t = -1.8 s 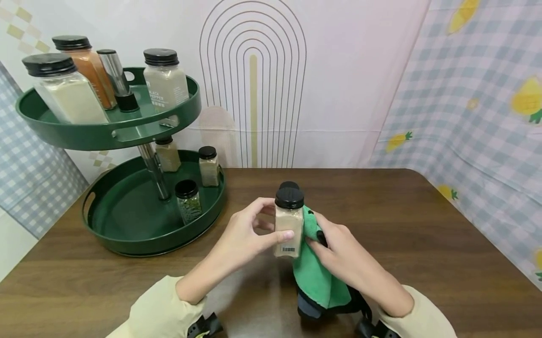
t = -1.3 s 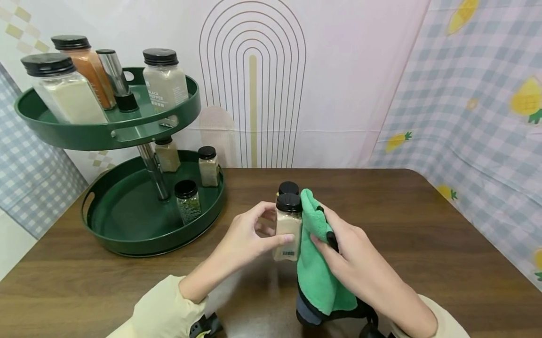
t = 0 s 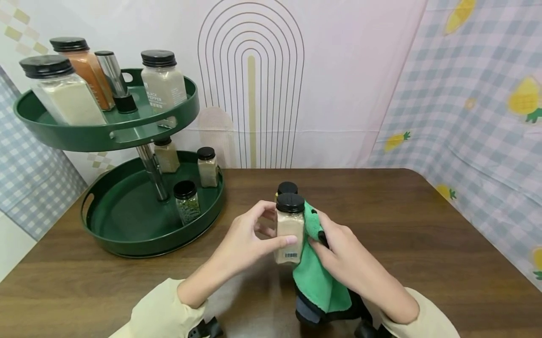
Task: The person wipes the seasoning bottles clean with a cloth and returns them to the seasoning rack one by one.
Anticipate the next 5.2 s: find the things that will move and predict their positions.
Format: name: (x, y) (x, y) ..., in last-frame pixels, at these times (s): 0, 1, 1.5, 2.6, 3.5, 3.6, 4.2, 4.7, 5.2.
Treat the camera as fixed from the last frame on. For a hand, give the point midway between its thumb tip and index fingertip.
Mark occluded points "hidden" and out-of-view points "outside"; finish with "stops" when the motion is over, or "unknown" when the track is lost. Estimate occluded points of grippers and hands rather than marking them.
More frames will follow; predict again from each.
left hand: (291, 224) (291, 220) (283, 212) (287, 222) (290, 220) stops

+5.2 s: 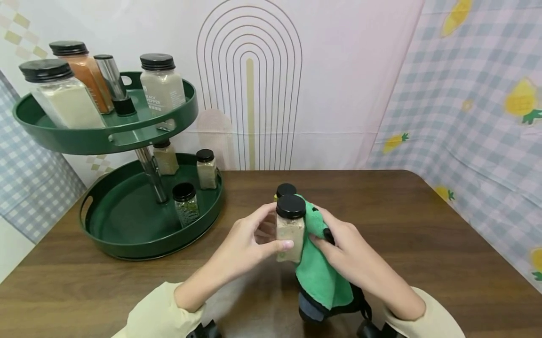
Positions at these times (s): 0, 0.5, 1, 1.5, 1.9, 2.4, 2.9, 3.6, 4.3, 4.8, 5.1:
beige spice jar with black lid: (290, 230) (286, 227) (288, 230) (283, 218) (276, 215) (281, 220) (278, 219) (275, 219) (278, 223) stops
green cloth with black trim: (320, 269) (314, 269) (319, 270) (319, 279) (317, 266) (326, 249) (321, 253) (318, 264) stops
left hand: (292, 223) (286, 220) (289, 226) (282, 214) (272, 204) (277, 222) (282, 220) (278, 219) (282, 224) stops
right hand: (308, 219) (304, 219) (307, 219) (303, 232) (308, 219) (325, 203) (319, 211) (312, 218) (309, 221) (313, 219) (313, 218)

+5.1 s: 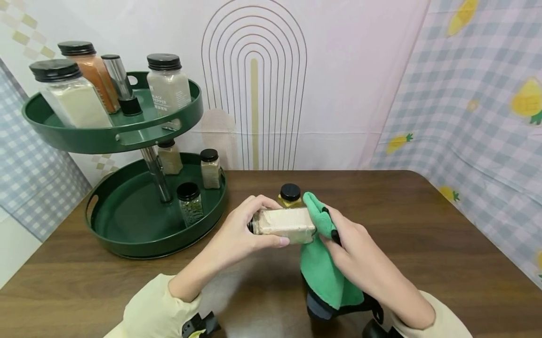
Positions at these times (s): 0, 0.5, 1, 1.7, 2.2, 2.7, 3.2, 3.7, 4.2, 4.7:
green cloth with black trim: (324, 265) (324, 264) (323, 264) (323, 267) (321, 269) (322, 267) (324, 265) (322, 270) (326, 264) (342, 214)
left hand: (287, 225) (288, 225) (287, 225) (285, 222) (287, 224) (286, 223) (289, 228) (286, 224) (290, 227) (277, 217)
right hand: (317, 218) (318, 216) (317, 219) (318, 219) (315, 223) (319, 220) (317, 218) (319, 221) (320, 217) (349, 212)

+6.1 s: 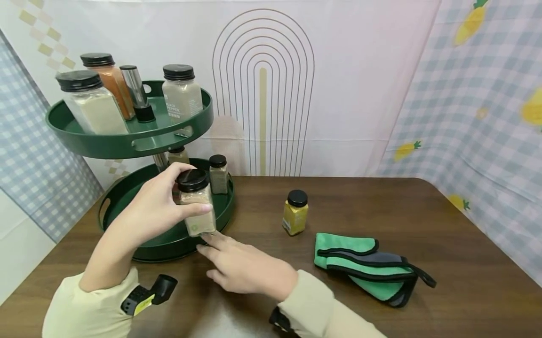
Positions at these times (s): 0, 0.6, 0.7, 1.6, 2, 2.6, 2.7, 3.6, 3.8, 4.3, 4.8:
beige spice jar with black lid: (197, 202) (185, 201) (185, 201) (192, 208) (200, 208) (205, 205) stops
green cloth with black trim: (366, 267) (366, 267) (366, 267) (366, 267) (366, 267) (366, 267) (366, 267) (336, 255) (334, 253) (339, 240) (299, 229)
yellow spice jar with black lid: (296, 213) (296, 213) (296, 213) (296, 213) (296, 213) (296, 213) (296, 213) (294, 214) (295, 213) (291, 224) (287, 253)
left hand: (207, 188) (193, 189) (193, 189) (200, 200) (208, 202) (211, 192) (212, 191) (293, 209) (300, 209) (297, 224) (296, 246)
right hand: (207, 259) (210, 242) (217, 236) (223, 229) (229, 224) (235, 220) (240, 212) (337, 260) (339, 256) (347, 234) (317, 223)

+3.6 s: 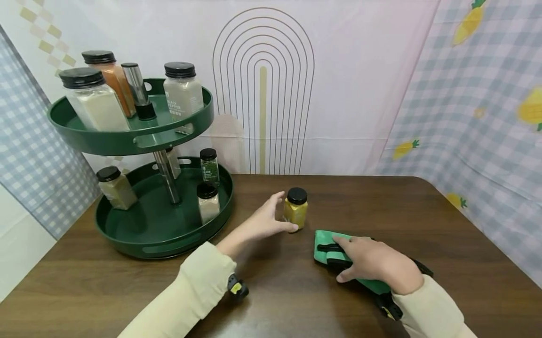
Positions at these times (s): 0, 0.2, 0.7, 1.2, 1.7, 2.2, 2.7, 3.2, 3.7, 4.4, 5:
green cloth with black trim: (335, 252) (333, 250) (338, 237) (299, 226) (306, 226) (293, 236) (310, 226) (294, 237) (304, 224) (296, 233) (296, 232)
yellow spice jar with black lid: (295, 210) (295, 210) (292, 221) (288, 250) (286, 245) (279, 255) (287, 244) (279, 255) (288, 246) (281, 251) (281, 250)
left hand: (292, 206) (299, 207) (297, 221) (296, 243) (292, 246) (286, 250) (293, 247) stops
right hand: (336, 257) (338, 253) (346, 231) (316, 220) (315, 220) (306, 233) (315, 219) (305, 236) (310, 219) (307, 229) (308, 228)

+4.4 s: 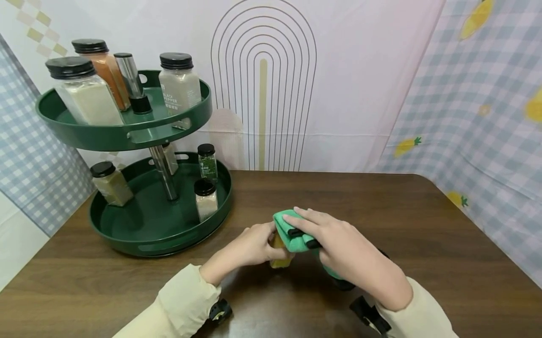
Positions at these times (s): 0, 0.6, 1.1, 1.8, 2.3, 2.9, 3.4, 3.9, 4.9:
green cloth with black trim: (296, 233) (296, 231) (303, 223) (290, 245) (299, 227) (299, 231) (297, 232) (295, 233) (301, 230)
right hand: (308, 228) (309, 228) (311, 219) (304, 241) (311, 223) (311, 225) (310, 228) (306, 228) (308, 223)

